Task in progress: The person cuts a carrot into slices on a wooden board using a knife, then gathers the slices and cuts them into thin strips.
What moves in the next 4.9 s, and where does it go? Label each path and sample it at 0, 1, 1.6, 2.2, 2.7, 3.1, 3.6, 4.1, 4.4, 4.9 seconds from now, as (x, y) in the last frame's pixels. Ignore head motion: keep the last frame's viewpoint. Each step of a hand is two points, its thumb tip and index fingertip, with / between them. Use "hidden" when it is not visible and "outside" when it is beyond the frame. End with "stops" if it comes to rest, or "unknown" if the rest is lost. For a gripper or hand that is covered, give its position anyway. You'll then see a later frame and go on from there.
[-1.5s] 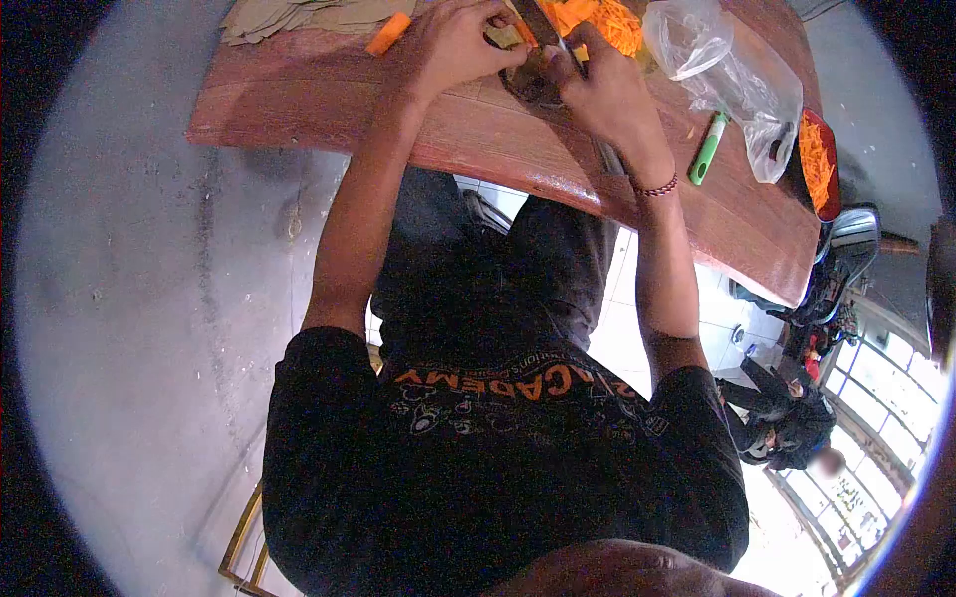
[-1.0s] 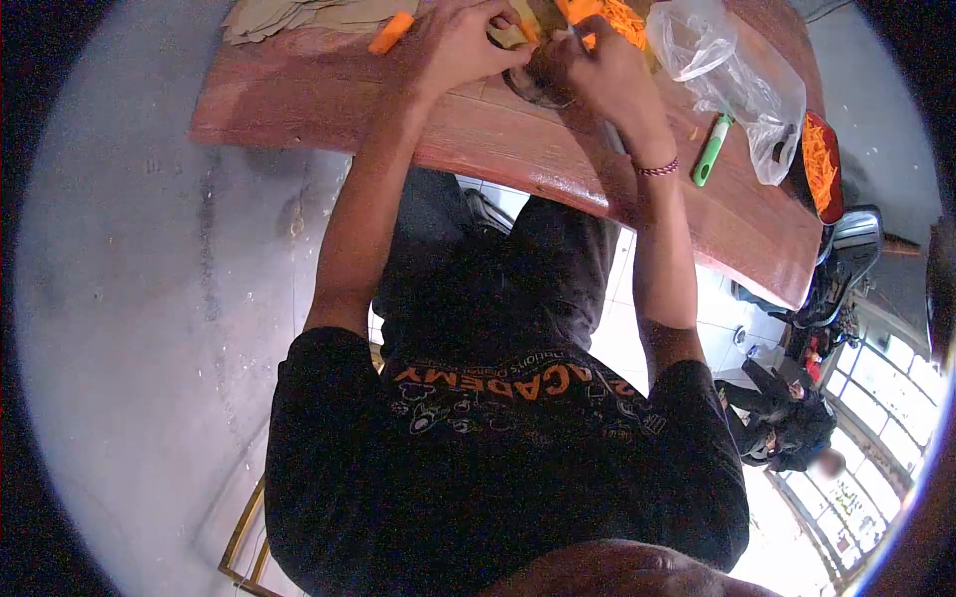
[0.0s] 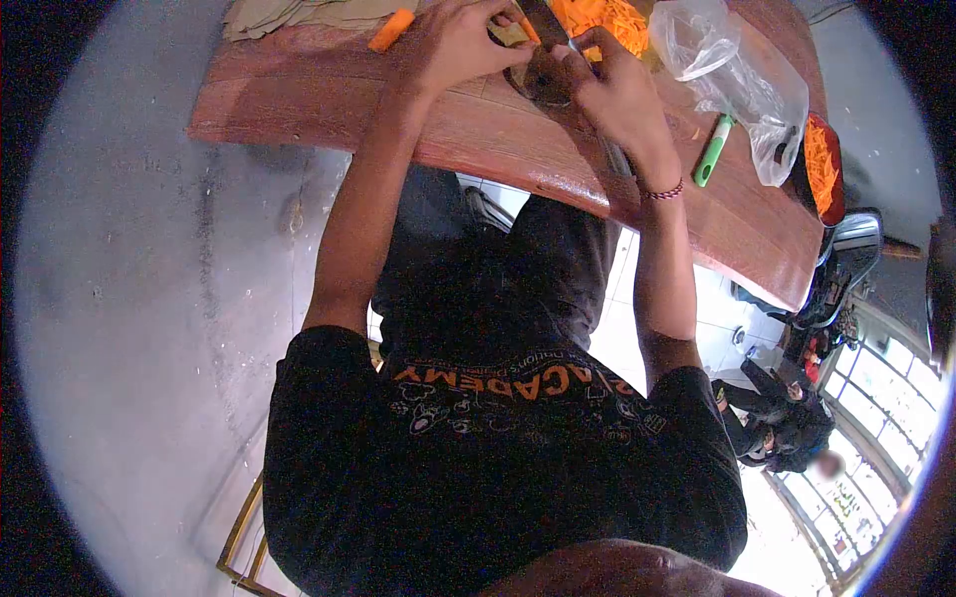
kitchen knife: (559, 45) (556, 45) (555, 40) (553, 40) (570, 41) (580, 50) (574, 42) (571, 61) (566, 71) (577, 83)
carrot chunk: (529, 31) (528, 35) (527, 28) (525, 28) (543, 42) (549, 42) (549, 45) (560, 40) hidden hidden
left hand: (530, 43)/(513, 12) (528, 44)/(506, 12) (524, 36)/(510, 8) (492, 6)/outside (538, 60)/(536, 34) (545, 58)/(531, 33) (540, 62)/(538, 48) (552, 58)/(557, 39) (535, 49)/(551, 29) (573, 60)/(584, 12)
right hand: (562, 53)/(579, 50) (553, 48)/(574, 45) (550, 42)/(569, 33) (547, 50)/(570, 44) (572, 51)/(575, 67) (582, 53)/(594, 62) (577, 47)/(588, 53) (579, 90)/(600, 66) (578, 98)/(603, 73) (591, 113)/(616, 86)

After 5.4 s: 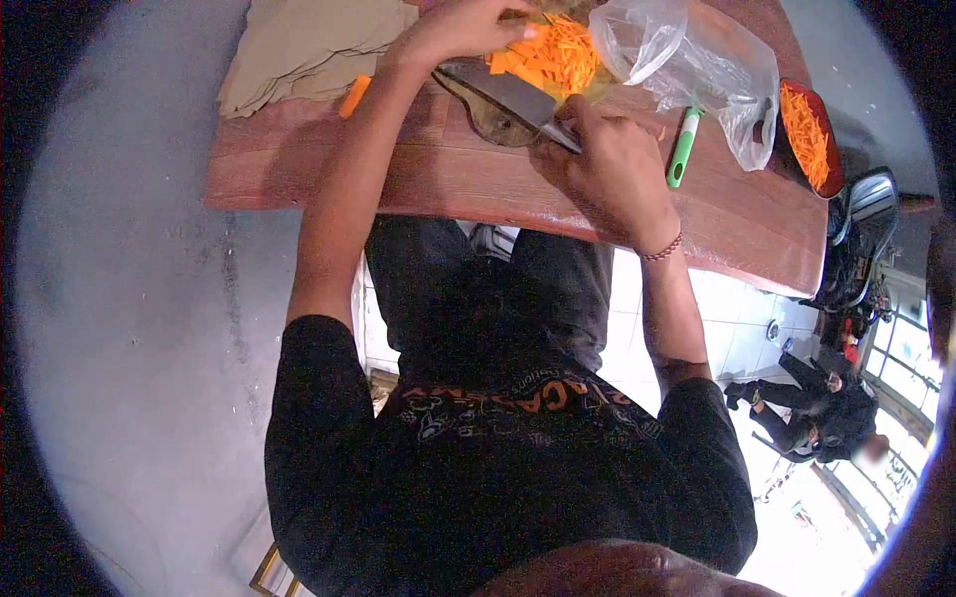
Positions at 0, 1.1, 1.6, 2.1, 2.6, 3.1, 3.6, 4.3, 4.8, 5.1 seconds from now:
kitchen knife: (535, 113) (518, 120) (527, 108) (544, 88) (546, 96) (525, 92) (518, 103) (504, 89) (502, 94) (510, 72)
carrot chunk: hidden (439, 6) (451, 56) (478, 66) (478, 81) (483, 86) stops
pile of carrot slices: (523, 58) (523, 58) (515, 64) (546, 54) (524, 59) stops
left hand: (533, 22)/outside outside (457, 53)/(443, 50) (479, 62)/(467, 52) (480, 92)/(473, 58) (495, 103)/(475, 69) stops
right hand: (549, 146)/(570, 117) (542, 146)/(561, 150) (545, 124)/(561, 125) (558, 104)/(573, 111) (554, 115)/(571, 117) (534, 109)/(549, 113) (529, 120)/(547, 129) (501, 106)/(532, 111) (502, 112)/(520, 111) (509, 84)/(534, 86)

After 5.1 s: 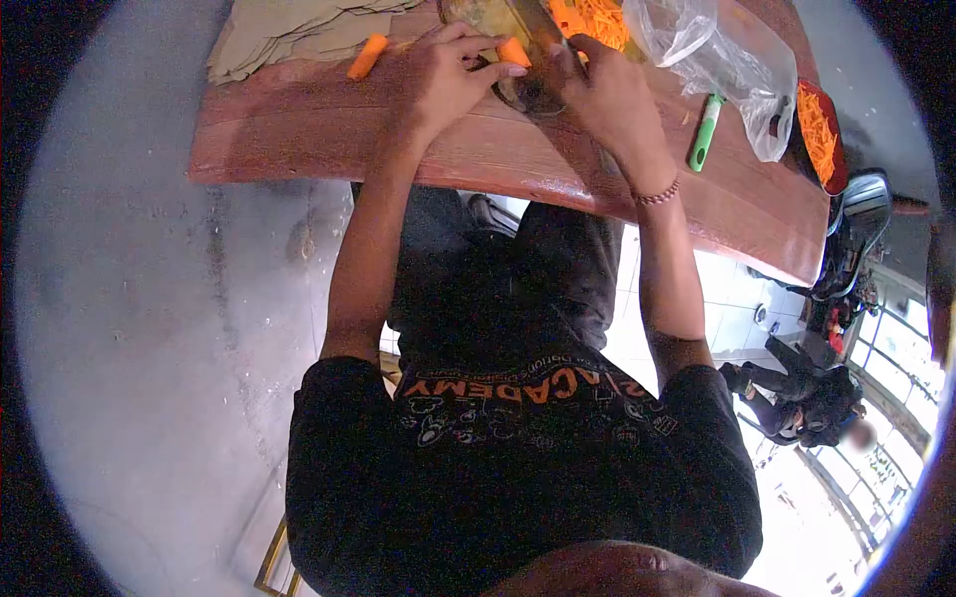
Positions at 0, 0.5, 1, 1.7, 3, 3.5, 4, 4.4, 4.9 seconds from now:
kitchen knife: (548, 40) (543, 60) (542, 43) (544, 61) (536, 58) (536, 61) (536, 37) (537, 60) (525, 55)
left hand: (519, 70)/(500, 40) (517, 72)/(501, 42) (513, 71)/(500, 45) (514, 72)/(498, 46) (504, 68)/(488, 48) (505, 74)/(488, 55) (503, 69)/(487, 54) stops
right hand: (549, 52)/(570, 58) (553, 76)/(569, 88) (545, 58)/(565, 70) (553, 74)/(568, 87) (547, 73)/(563, 83) (533, 82)/(552, 81) (538, 53)/(558, 57) (544, 77)/(561, 88) (522, 73)/(541, 72)

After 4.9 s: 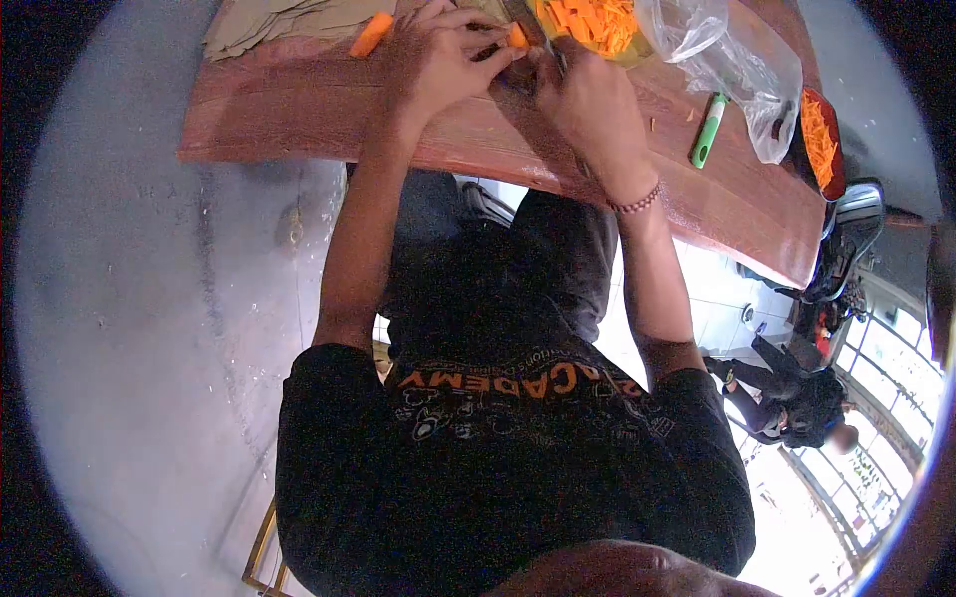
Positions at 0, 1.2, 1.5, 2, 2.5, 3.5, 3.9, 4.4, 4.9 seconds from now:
kitchen knife: (536, 40) (547, 48) (544, 46) (539, 47) (548, 21) (546, 46) (543, 47) (544, 48) (533, 43)
right hand: (533, 58)/(551, 59) (553, 66)/(571, 75) (552, 66)/(569, 78) (539, 68)/(562, 73) (538, 37)/(568, 48) (555, 65)/(571, 73) (553, 65)/(568, 73) (548, 68)/(569, 78) (534, 63)/(556, 70)

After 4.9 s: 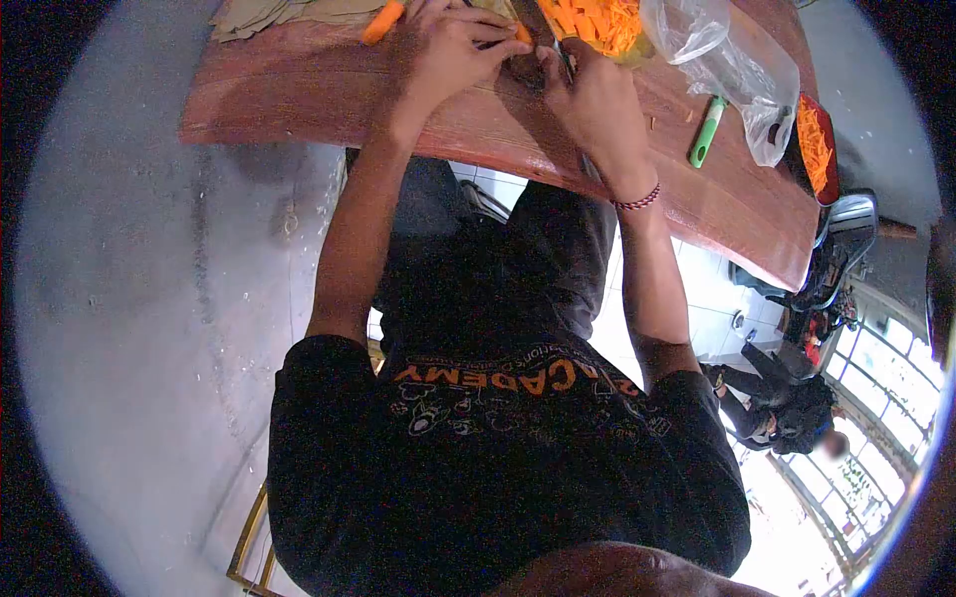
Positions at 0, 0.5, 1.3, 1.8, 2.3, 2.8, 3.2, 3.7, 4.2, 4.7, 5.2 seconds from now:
kitchen knife: (542, 37) (540, 36) (560, 24) (561, 56) (557, 61) (572, 53) (566, 50) (577, 48) (581, 49) (584, 51) (557, 48)
pile of carrot slices: (572, 18) (572, 18) (572, 18) (572, 18) (572, 18) (585, 18) (587, 16) (599, 9) (602, 9) (590, 15) (590, 15)
right hand: (543, 56)/(563, 64) (536, 53)/(553, 51) (558, 42)/(576, 51) (567, 80)/(581, 64) (562, 89)/(579, 65) (572, 79)/(590, 52) (571, 83)/(581, 53) (576, 70)/(585, 24) (579, 75)/(586, 25) (580, 74)/(586, 35) (562, 72)/(564, 35)

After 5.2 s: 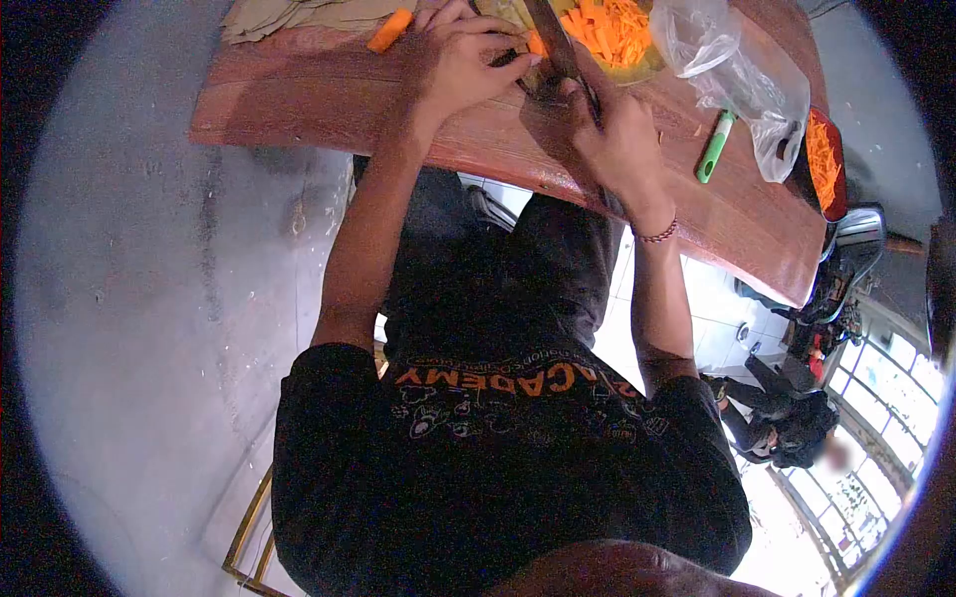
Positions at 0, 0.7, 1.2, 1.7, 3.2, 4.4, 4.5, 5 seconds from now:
left hand: (523, 58)/(511, 42) (528, 56)/(521, 42) (535, 57)/(525, 43) stops
right hand: (569, 86)/(573, 48) (561, 81)/(562, 48) (575, 66)/(576, 35) (546, 67)/(554, 39) (567, 65)/(568, 39) (568, 69)/(566, 45) (566, 69)/(562, 45) (552, 69)/(552, 32)

